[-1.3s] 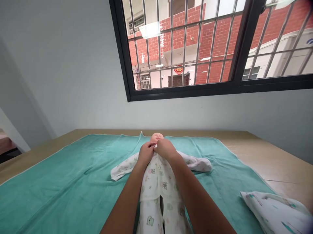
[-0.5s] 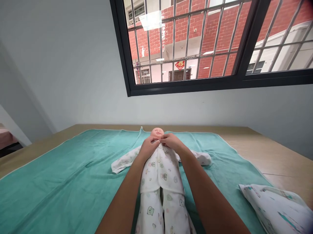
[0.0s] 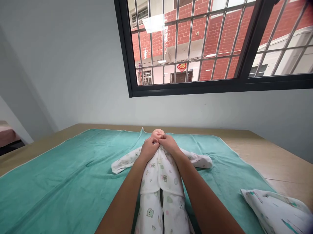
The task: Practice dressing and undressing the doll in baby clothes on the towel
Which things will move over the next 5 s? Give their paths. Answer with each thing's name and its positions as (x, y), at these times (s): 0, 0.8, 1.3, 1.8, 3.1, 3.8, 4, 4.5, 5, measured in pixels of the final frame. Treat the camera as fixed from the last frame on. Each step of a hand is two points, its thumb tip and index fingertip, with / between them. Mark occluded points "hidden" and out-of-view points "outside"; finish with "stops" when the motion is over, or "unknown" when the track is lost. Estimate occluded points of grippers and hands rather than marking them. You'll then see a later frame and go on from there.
white patterned baby shirt: (160, 168) (159, 166) (158, 170) (160, 170) (160, 168) (160, 167) (160, 167) (159, 172) (159, 154)
left hand: (158, 143)/(158, 144) (153, 144)/(155, 143) (157, 147)/(156, 151) (161, 148)/(156, 151) (161, 150)/(157, 151) (160, 147)/(156, 148) (157, 145)/(154, 148) (157, 153)/(158, 151) (154, 162)/(160, 162)
right hand: (160, 142)/(160, 143) (163, 142)/(164, 142) (159, 153)/(158, 153) (164, 154)/(163, 155) (161, 147)/(163, 148) (163, 146)/(166, 146) (164, 149)/(166, 147) (156, 165)/(161, 162) (163, 167)/(162, 168)

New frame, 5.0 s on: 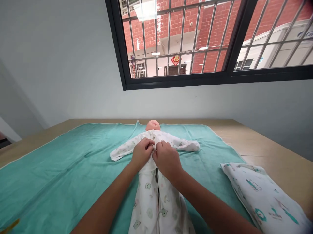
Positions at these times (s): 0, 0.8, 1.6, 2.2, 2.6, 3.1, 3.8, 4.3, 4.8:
white patterned baby shirt: (155, 140) (156, 143) (156, 141) (156, 141) (156, 142) (156, 142) (156, 142) (177, 154) (181, 150)
left hand: (151, 147)/(155, 146) (154, 148)/(156, 150) (153, 150)/(155, 150) (156, 152)/(156, 152) (154, 152)/(154, 154) (155, 150)/(155, 151) (147, 143)/(144, 143) (125, 143)/(122, 144) (119, 145)/(119, 140)
right hand: (158, 151)/(158, 152) (160, 150)/(159, 153) (162, 150)/(160, 153) (162, 149)/(161, 152) (161, 150)/(160, 153) (162, 149)/(162, 152) (162, 145)/(166, 149) (188, 142)/(189, 146) (197, 142)/(199, 142)

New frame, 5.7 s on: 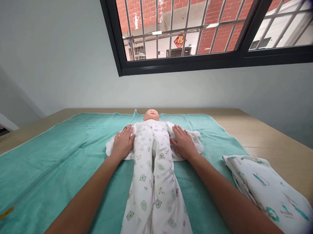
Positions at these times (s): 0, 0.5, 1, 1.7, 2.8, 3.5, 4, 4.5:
white patterned baby shirt: (175, 147) (174, 146) (175, 143) (132, 144) (128, 143) (125, 142) (128, 146) (128, 145)
baby doll with white cloth body: (152, 122) (152, 122) (152, 122) (150, 117) (153, 116) (153, 117) stops
left hand: (133, 135)/(133, 128) (128, 134)/(127, 132) (128, 134)/(126, 132) (129, 134)/(126, 134) (111, 131)/(116, 138) (101, 131)/(102, 138) (114, 130)/(114, 135) (117, 133)/(113, 139)
right hand: (171, 138)/(172, 128) (174, 134)/(176, 128) (179, 134)/(178, 129) (135, 132)/(134, 129) (138, 132)/(138, 129) unknown

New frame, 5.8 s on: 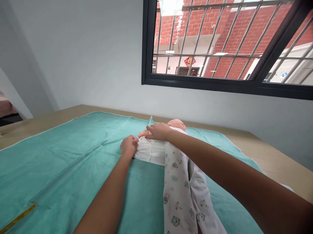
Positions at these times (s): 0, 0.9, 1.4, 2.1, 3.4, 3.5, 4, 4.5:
white patterned baby shirt: (150, 151) (150, 154) (196, 159) (197, 163) (200, 163) (201, 163) (201, 159) (203, 161)
baby doll with white cloth body: (176, 128) (174, 133) (171, 131) (170, 130) (167, 133) (167, 134) (163, 132) (164, 134)
left hand: (136, 139)/(135, 143) (143, 132)/(144, 131) (192, 143)/(191, 144) (191, 138)/(194, 138) (194, 147)/(192, 144) (193, 146)/(191, 144) (188, 145)/(187, 140) (194, 147)/(193, 144)
right hand: (146, 137)/(151, 134) (201, 136)/(200, 138) (200, 143)/(203, 143) (199, 140)/(198, 142) (199, 144)/(198, 141) (199, 144)/(199, 140) (203, 145)/(202, 138) (202, 144)/(200, 139)

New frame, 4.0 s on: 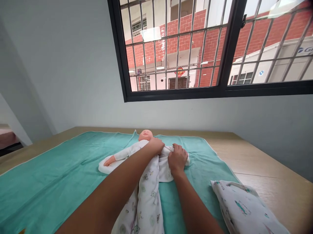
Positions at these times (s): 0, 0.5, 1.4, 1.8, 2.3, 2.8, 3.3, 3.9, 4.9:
white patterned baby pants: (147, 198) (147, 198) (147, 198) (147, 198) (147, 198) (147, 198) (147, 198) (138, 193) (137, 207)
baby doll with white cloth body: (142, 144) (143, 145) (137, 143) (136, 143) (140, 146) (142, 142) (130, 151) stops
left hand: (160, 154)/(161, 150) (166, 156)/(166, 152) (158, 151)/(157, 147) (161, 148)/(157, 144) (166, 154)/(163, 149) (152, 148)/(153, 145) (130, 152)/(132, 149) (131, 157)/(130, 151) (133, 159)/(129, 163)
right hand: (174, 152)/(173, 146) (173, 151)/(173, 147) (177, 153)/(174, 149) (176, 153)/(174, 149) (172, 151)/(170, 151) (189, 149)/(188, 148) (167, 152)/(163, 151) (150, 152)/(151, 149) (149, 154)/(156, 163)

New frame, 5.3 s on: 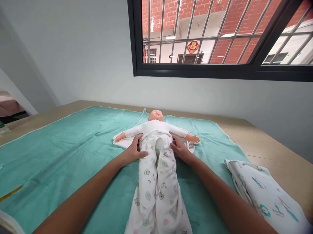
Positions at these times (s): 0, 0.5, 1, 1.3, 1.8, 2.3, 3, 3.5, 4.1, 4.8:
white patterned baby pants: (157, 181) (157, 184) (157, 189) (156, 187) (156, 193) (157, 196) (157, 197) (156, 202) (155, 202) (153, 204)
left hand: (149, 152)/(145, 136) (150, 154)/(144, 144) (148, 155)/(142, 153) (147, 173)/(144, 147) (146, 164)/(139, 158) (144, 162)/(137, 159) (147, 191)/(148, 162) (147, 178)/(140, 175) (145, 181)/(143, 175) outside/(147, 179)
right hand: (169, 143)/(168, 138) (165, 154)/(170, 149) (170, 155)/(170, 156) (170, 181)/(166, 148) (169, 162)/(177, 161) (169, 163)/(180, 165) (169, 193)/(168, 160) (168, 192)/(171, 177) (172, 201)/(171, 182) outside/(167, 178)

